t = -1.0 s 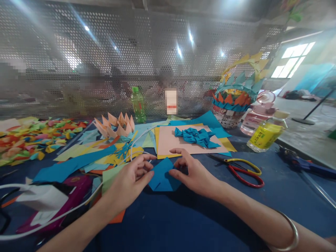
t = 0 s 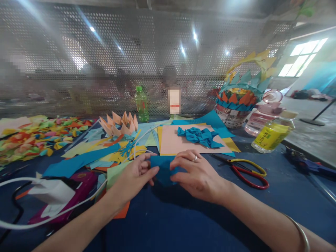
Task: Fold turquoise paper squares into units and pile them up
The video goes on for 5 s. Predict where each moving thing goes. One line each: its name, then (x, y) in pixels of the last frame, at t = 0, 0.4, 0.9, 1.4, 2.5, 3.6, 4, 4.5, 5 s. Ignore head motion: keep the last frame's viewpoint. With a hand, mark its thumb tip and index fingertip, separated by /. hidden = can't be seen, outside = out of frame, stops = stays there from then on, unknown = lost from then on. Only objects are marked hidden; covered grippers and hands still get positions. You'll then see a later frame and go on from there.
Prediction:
turquoise folded paper square: (164, 170) (170, 171) (173, 175) (172, 174) (172, 173) (175, 173) (180, 174) (183, 182) (183, 185)
left hand: (160, 166)/(157, 158) (164, 180)/(169, 183) (167, 192)/(175, 190) (168, 194)/(175, 193) (171, 199)/(179, 189) (171, 198)/(176, 194) (170, 196)/(177, 191) (172, 199)/(179, 189) (174, 207)/(183, 201)
right hand: (179, 175)/(174, 182) (180, 178)/(179, 183) (185, 187)/(182, 182) (178, 178)/(183, 180) (177, 182)/(181, 175) (181, 170)/(178, 155) (189, 167)/(178, 172) (189, 187)/(184, 185) (194, 198)/(190, 193)

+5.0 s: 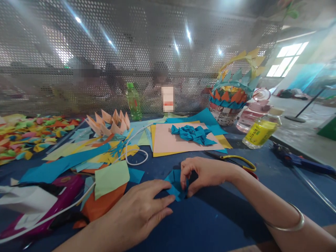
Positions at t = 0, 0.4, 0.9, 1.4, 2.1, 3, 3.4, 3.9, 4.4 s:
turquoise folded paper square: (176, 185) (174, 184) (173, 183) (173, 181) (173, 183) (177, 182) (178, 181) (169, 180) (169, 182)
left hand: (167, 208)/(176, 200) (168, 209)/(176, 201) (170, 211)/(177, 202) (170, 208)/(177, 194) (169, 212)/(181, 200) (173, 213)/(180, 203) (172, 212)/(179, 202) (165, 192)/(168, 188) (166, 196)/(169, 194)
right hand: (187, 197)/(184, 192) (179, 190)/(183, 188) (177, 188)/(181, 185) (177, 187)/(181, 185) (178, 188)/(182, 185) (179, 172)/(173, 164) (184, 166)/(176, 167) (179, 186)/(171, 183) (178, 195)/(175, 189)

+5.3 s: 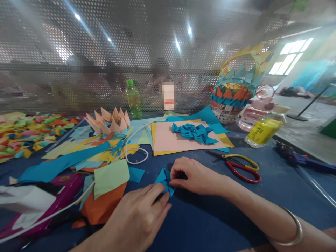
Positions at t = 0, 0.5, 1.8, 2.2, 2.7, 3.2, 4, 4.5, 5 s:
left hand: (166, 197)/(171, 200) (169, 207)/(169, 211) (165, 205)/(171, 202) (167, 208)/(170, 205) (170, 207)/(169, 213) (158, 182)/(165, 176) (161, 179)/(154, 189) (151, 175)/(157, 178) (157, 188)/(155, 195)
right hand: (172, 183)/(175, 183) (171, 181)/(175, 182) (171, 182)/(174, 181) (175, 182)/(175, 173) (173, 175)/(171, 170) (171, 179)/(172, 176) (165, 178)/(165, 178) (173, 172)/(169, 175) (169, 186)/(172, 185)

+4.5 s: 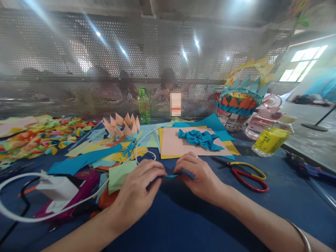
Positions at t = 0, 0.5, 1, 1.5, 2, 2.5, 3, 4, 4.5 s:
turquoise folded paper square: (170, 176) (169, 181) (167, 181) (167, 181) (169, 179) (170, 188) (179, 180) (176, 181) (175, 180)
left hand: (160, 175)/(165, 179) (164, 188)/(162, 195) (164, 179)/(156, 188) (164, 180)/(157, 189) (166, 174)/(163, 179) (164, 176)/(166, 173) (171, 193)/(178, 189) (170, 193)/(177, 187) (171, 198)/(178, 194)
right hand: (179, 174)/(176, 176) (176, 187)/(179, 186) (173, 178)/(180, 182) (172, 179)/(180, 182) (177, 163)/(177, 174) (181, 181)/(173, 168) (191, 173)/(182, 164) (184, 184)/(181, 186) (185, 183)/(181, 186)

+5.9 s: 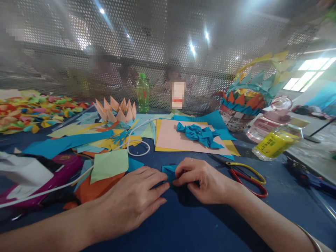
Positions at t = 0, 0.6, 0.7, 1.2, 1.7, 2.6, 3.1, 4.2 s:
left hand: (164, 196)/(170, 190) (165, 199)/(168, 191) (165, 199)/(168, 191) (166, 197)/(170, 189) (163, 196)/(172, 188) (163, 202)/(172, 195) (165, 202)/(171, 196) (169, 204)/(173, 196)
right hand: (191, 182)/(174, 190) (188, 180)/(182, 191) (189, 180)/(181, 190) (189, 175)/(177, 178) (180, 183)/(174, 185) (184, 184)/(179, 189) (186, 185)/(180, 192) (193, 187)/(178, 196)

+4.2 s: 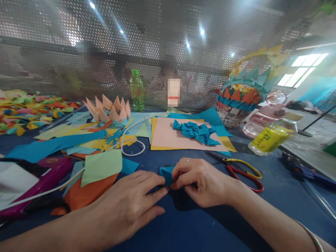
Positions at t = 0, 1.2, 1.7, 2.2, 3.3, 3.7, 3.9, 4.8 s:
left hand: (163, 204)/(169, 196) (164, 205)/(166, 193) (161, 200)/(165, 188) (159, 198)/(165, 188) (162, 206)/(166, 196) (162, 206)/(167, 197) (161, 206)/(167, 197) (162, 207)/(169, 195)
right hand: (188, 185)/(174, 195) (187, 176)/(168, 179) (185, 177)/(178, 178) (180, 187)/(169, 187) (181, 186)/(170, 192) (182, 187)/(172, 195) (182, 187)/(172, 196) (186, 188)/(174, 197)

